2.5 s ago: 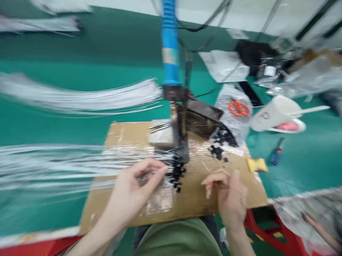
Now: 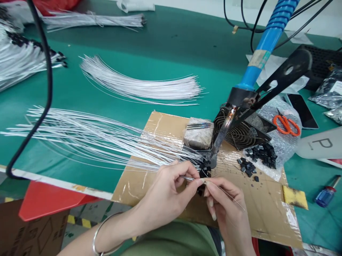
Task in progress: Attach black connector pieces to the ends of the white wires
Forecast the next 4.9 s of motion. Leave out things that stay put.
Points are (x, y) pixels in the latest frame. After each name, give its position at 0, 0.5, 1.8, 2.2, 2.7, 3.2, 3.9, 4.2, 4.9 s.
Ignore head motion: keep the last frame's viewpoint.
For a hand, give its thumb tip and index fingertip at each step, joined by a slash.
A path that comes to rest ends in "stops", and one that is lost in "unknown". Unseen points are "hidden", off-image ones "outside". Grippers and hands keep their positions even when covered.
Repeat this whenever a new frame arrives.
silver solder wire: (227, 194) (228, 197) (228, 197) (229, 194) (228, 199) (228, 199) (229, 196) (237, 197) (256, 199)
left hand: (200, 177)/(197, 187) (195, 175)/(196, 183) (198, 174)/(197, 182) (198, 177)/(197, 185) (197, 173)/(197, 182) (198, 175)/(198, 184) (196, 171)/(196, 178) (196, 172)/(198, 178) (196, 168)/(199, 177)
right hand: (209, 182)/(203, 186) (207, 180)/(201, 183) (208, 180)/(204, 181) (209, 182)/(205, 187) (208, 179)/(204, 180) (210, 181)/(205, 182) (227, 181)/(217, 178) unknown

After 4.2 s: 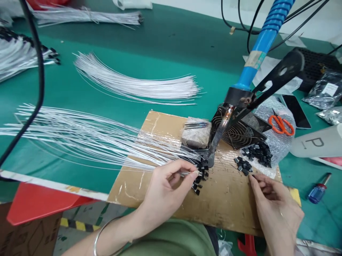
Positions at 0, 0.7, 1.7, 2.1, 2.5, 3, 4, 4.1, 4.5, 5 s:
thin white wire pair: (115, 166) (116, 165) (121, 163) (122, 163) stops
silver solder wire: (234, 195) (252, 197) (233, 194) (233, 201) (231, 197) (233, 191) (234, 186) stops
small black connector piece: hidden (229, 174) (204, 172) (204, 172) (205, 164) (206, 157) stops
left hand: (194, 171)/(196, 177) (193, 167)/(197, 176) (201, 171)/(200, 180) (203, 169)/(201, 177) (201, 162)/(199, 168) (203, 156)/(201, 162) (204, 154)/(204, 159) stops

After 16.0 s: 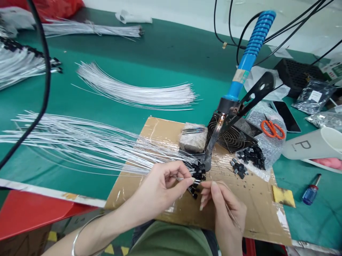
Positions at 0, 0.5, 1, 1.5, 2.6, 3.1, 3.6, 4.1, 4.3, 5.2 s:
silver solder wire: (229, 210) (222, 205) (221, 202) (222, 203) (224, 201) (221, 200) (222, 202) (221, 203) (221, 202) (224, 201)
left hand: (196, 179)/(189, 185) (196, 179)/(191, 187) (196, 181)/(189, 189) (192, 180)/(190, 190) (194, 187)/(188, 198) (193, 182)/(188, 191) (194, 181)/(189, 191) (192, 180)/(190, 191) (193, 180)/(191, 192) (193, 180)/(193, 192)
right hand: (212, 183)/(201, 186) (202, 183)/(197, 181) (202, 184)/(197, 185) (202, 186)/(196, 187) (202, 191)/(197, 194) (203, 186)/(196, 187) (203, 186)/(197, 189) (204, 184)/(198, 185) (204, 183)/(199, 183) (203, 185)/(199, 186)

